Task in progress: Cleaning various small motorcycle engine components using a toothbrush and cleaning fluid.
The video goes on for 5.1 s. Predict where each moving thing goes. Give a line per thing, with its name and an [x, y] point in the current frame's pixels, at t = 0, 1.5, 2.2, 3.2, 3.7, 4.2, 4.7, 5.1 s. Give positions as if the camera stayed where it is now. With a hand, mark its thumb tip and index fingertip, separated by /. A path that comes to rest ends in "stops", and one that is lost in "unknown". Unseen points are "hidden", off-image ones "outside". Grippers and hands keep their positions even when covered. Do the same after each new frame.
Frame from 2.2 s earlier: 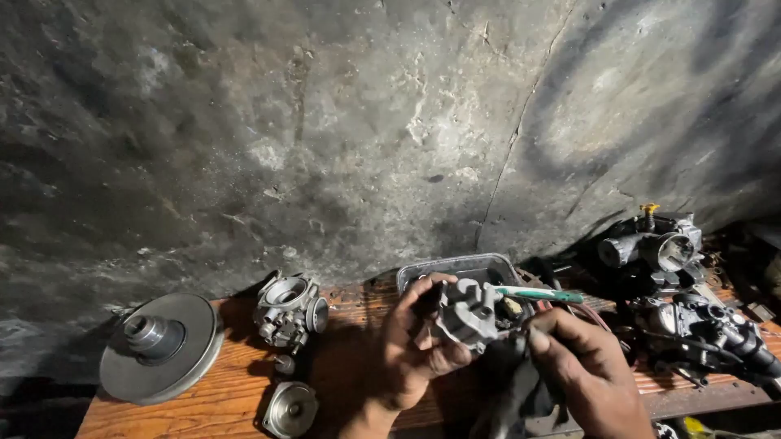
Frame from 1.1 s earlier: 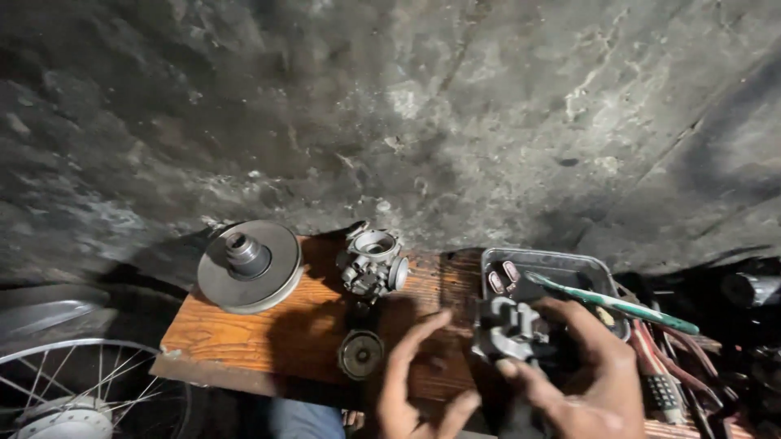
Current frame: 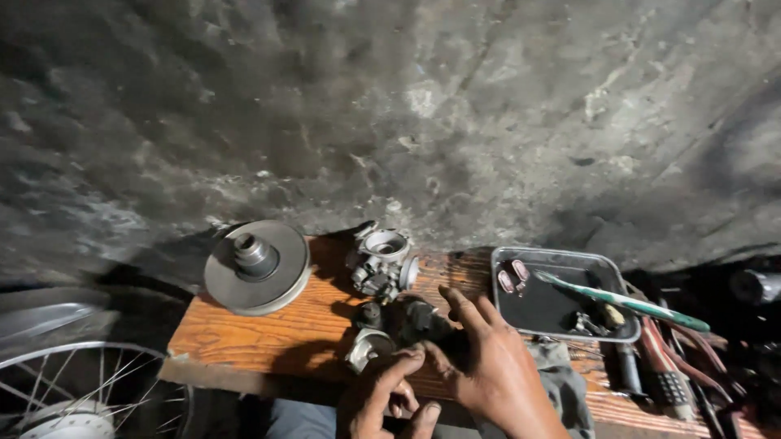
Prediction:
gray cleaning rag: [561, 388] [496, 395] [513, 402] [508, 387] stops
green and white toothbrush: [620, 301] [620, 301] [620, 301] [583, 290] [592, 290] [621, 287] [635, 287] [627, 281]
reddish-brown twin carburetor float: [512, 277] [512, 277] [512, 277] [522, 278] [528, 279] [559, 258] [555, 260] [563, 276]
left hand: [431, 396]/[420, 359] [544, 387]/[530, 348] [574, 259]/[574, 237] [516, 291]/[525, 285] [535, 293]/[531, 287] [565, 272]/[562, 265] [564, 271]/[558, 267] [558, 257]/[560, 265]
right hand: [428, 348]/[445, 288] [511, 406]/[497, 362] [521, 389]/[504, 359] [596, 309]/[603, 290] [609, 307]/[615, 295] [655, 313]/[663, 296] [668, 320]/[678, 300] [663, 302]/[660, 294]

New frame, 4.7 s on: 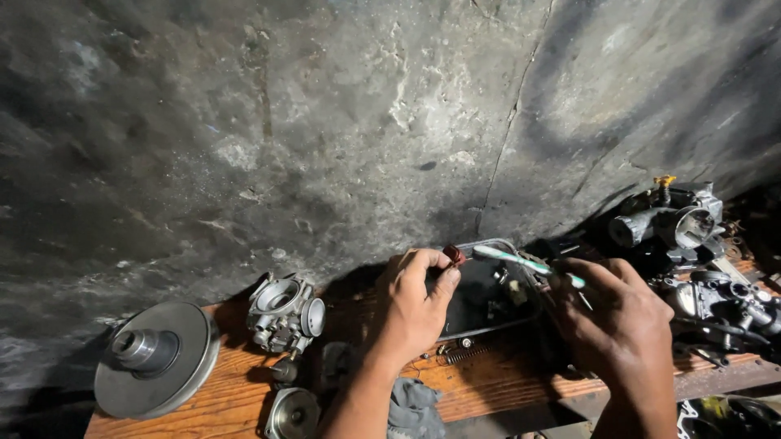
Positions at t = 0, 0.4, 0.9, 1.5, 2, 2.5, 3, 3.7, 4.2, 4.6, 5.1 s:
green and white toothbrush: [527, 263] [518, 259] [525, 264] [526, 262] [511, 273] [540, 256] [528, 258] [532, 267] [529, 272] [523, 285] [548, 270]
reddish-brown twin carburetor float: [454, 256] [461, 273] [470, 269] [473, 268] [474, 261] [464, 258] [460, 260] [457, 249] [469, 253] [473, 255] [474, 260]
left hand: [452, 272]/[448, 268] [437, 262]/[444, 268] [453, 277]/[453, 271] [451, 276]/[472, 265] [452, 272]/[476, 250] [448, 267]/[456, 250] [445, 261]/[452, 252] [445, 259]/[439, 242] [453, 267]/[451, 248] [455, 267]/[457, 249] [452, 264]/[468, 251]
right hand: [550, 294]/[558, 269] [541, 277]/[543, 267] [547, 280]/[548, 271] [551, 283]/[554, 267] [536, 289]/[535, 274] [558, 272]/[565, 262] [546, 274]/[553, 263] [557, 282]/[563, 271] [551, 283]/[558, 271] [546, 293]/[555, 276] [572, 281]/[576, 269]

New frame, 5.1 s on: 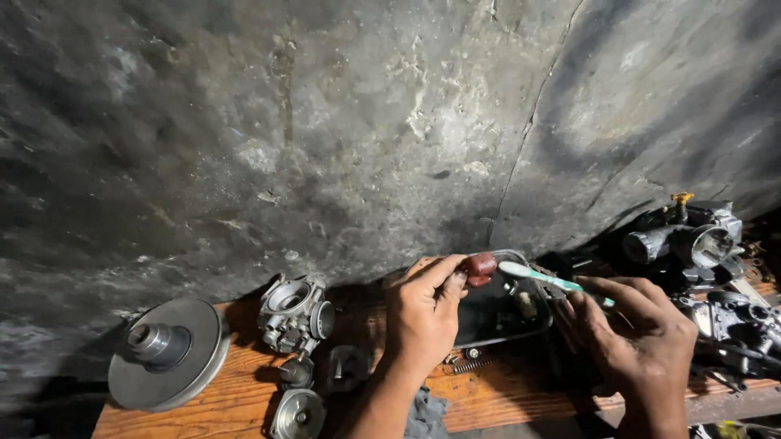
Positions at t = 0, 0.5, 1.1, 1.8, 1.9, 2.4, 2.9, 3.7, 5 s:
gray cleaning rag: [427, 415] [427, 415] [427, 415] [427, 415] [427, 415] [427, 415] [427, 415] [427, 415] [502, 391]
green and white toothbrush: [554, 282] [547, 280] [520, 289] [534, 282] [521, 284] [555, 275] [522, 283] [507, 296] [507, 316]
reddish-brown twin carburetor float: [480, 268] [469, 265] [465, 264] [480, 281] [484, 284] [470, 277] [472, 279] [447, 251] [482, 290]
left hand: [457, 272]/[474, 260] [455, 272]/[461, 260] [452, 267]/[463, 256] [464, 279]/[471, 262] [466, 281]/[472, 263] [451, 273]/[460, 260] [451, 277]/[459, 263] [439, 268]/[428, 242] [456, 296]/[461, 281]
right hand: [578, 294]/[583, 282] [569, 293]/[573, 281] [540, 304]/[542, 285] [557, 294]/[562, 281] [542, 295]/[547, 281] [578, 291]/[590, 275] [542, 297]/[550, 282] [505, 313]/[502, 300] [558, 311]/[561, 306]

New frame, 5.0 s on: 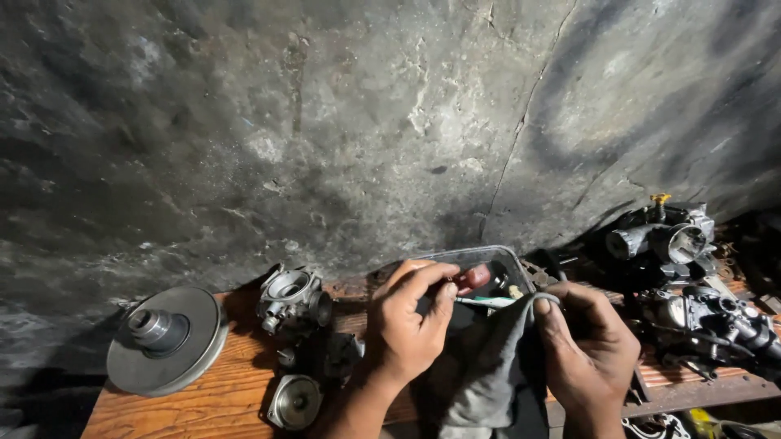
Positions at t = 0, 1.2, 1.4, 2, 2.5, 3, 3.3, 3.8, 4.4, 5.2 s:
gray cleaning rag: [491, 372] [489, 377] [497, 377] [501, 372] [492, 380] [494, 371] [483, 383] [499, 382] [483, 379] [482, 389]
reddish-brown twin carburetor float: [473, 278] [491, 292] [493, 299] [491, 295] [495, 294] [488, 286] [493, 289] [514, 300] [485, 290] [489, 289]
left hand: [450, 283]/[454, 270] [477, 308]/[483, 299] [470, 313]/[487, 301] [468, 307]/[479, 291] [471, 314]/[480, 296] [467, 300]/[464, 285] [472, 306]/[471, 292] [486, 314]/[489, 300] [474, 300]/[469, 291] [482, 305]/[476, 307]
right hand: [544, 301]/[547, 297] [506, 310]/[518, 296] [520, 296]/[521, 297] [536, 299]/[549, 290] [500, 318]/[509, 304] [533, 298]/[540, 288] [490, 302]/[496, 294] [522, 291]/[529, 283] [514, 299]/[515, 279] [502, 300]/[505, 297]

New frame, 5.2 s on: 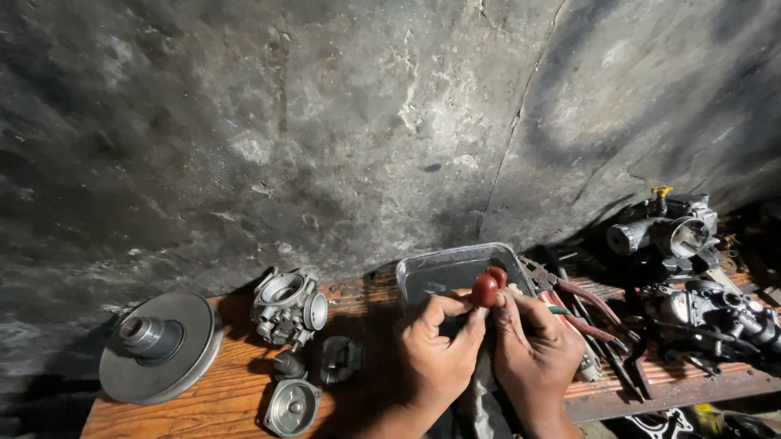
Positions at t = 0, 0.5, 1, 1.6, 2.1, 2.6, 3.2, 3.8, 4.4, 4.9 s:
gray cleaning rag: [482, 390] [476, 392] [487, 384] [484, 393] [509, 383] [513, 391] [517, 396] [518, 399] [510, 405] [507, 404]
reddish-brown twin carburetor float: [488, 288] [480, 280] [485, 284] [485, 279] [501, 291] [514, 305] [507, 329] [509, 338] [506, 339] [502, 339]
left hand: [481, 305]/[474, 307] [474, 302]/[461, 306] [475, 311]/[469, 306] [472, 306]/[466, 306] [491, 316]/[491, 309] [513, 342]/[490, 302] [509, 356]/[501, 293] [515, 358]/[505, 306] [519, 362]/[509, 307] [512, 355]/[503, 309]
right hand: [502, 298]/[505, 295] [487, 314]/[481, 307] [513, 303]/[512, 273] [494, 308]/[493, 299] [534, 293]/[514, 275] [540, 313]/[514, 293] [539, 308]/[508, 317] [538, 313]/[508, 318] [526, 347]/[546, 313] [521, 325]/[525, 326]

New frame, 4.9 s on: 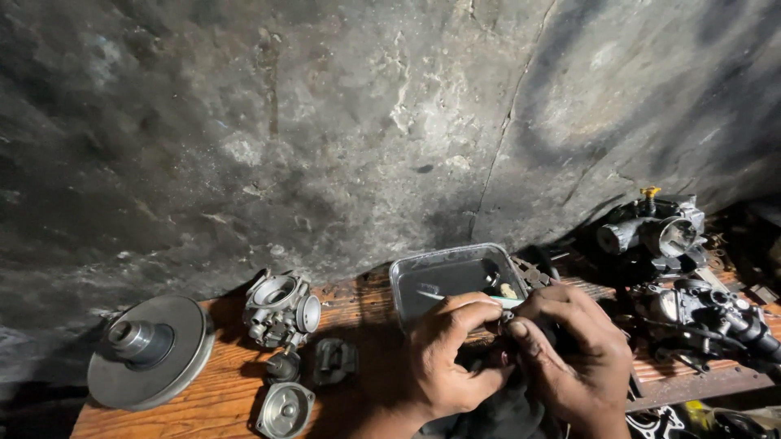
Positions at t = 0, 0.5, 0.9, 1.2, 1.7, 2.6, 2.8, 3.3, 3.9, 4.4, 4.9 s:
gray cleaning rag: [503, 402] [513, 394] [492, 400] [500, 395] [513, 388] [512, 384] [511, 390] [514, 386] [510, 390] [512, 391] [515, 385]
reddish-brown twin carburetor float: [498, 338] [497, 317] [482, 306] [484, 307] [495, 313] stops
left hand: [508, 354]/[499, 308] [499, 332]/[489, 284] [490, 325]/[470, 286] [486, 314]/[471, 283] [506, 330]/[478, 283] [504, 328]/[488, 292] [498, 325]/[491, 293] [507, 336]/[491, 294] [496, 328]/[485, 284] [499, 324]/[486, 285] [506, 335]/[489, 288]
right hand: [517, 324]/[521, 325] [540, 316]/[545, 312] [500, 336]/[510, 319] [514, 315]/[525, 307] [539, 305]/[550, 296] [541, 292]/[544, 286] [514, 312]/[524, 303] [536, 291]/[544, 287] [519, 311]/[509, 295] [517, 314]/[515, 310] [538, 304]/[538, 296]

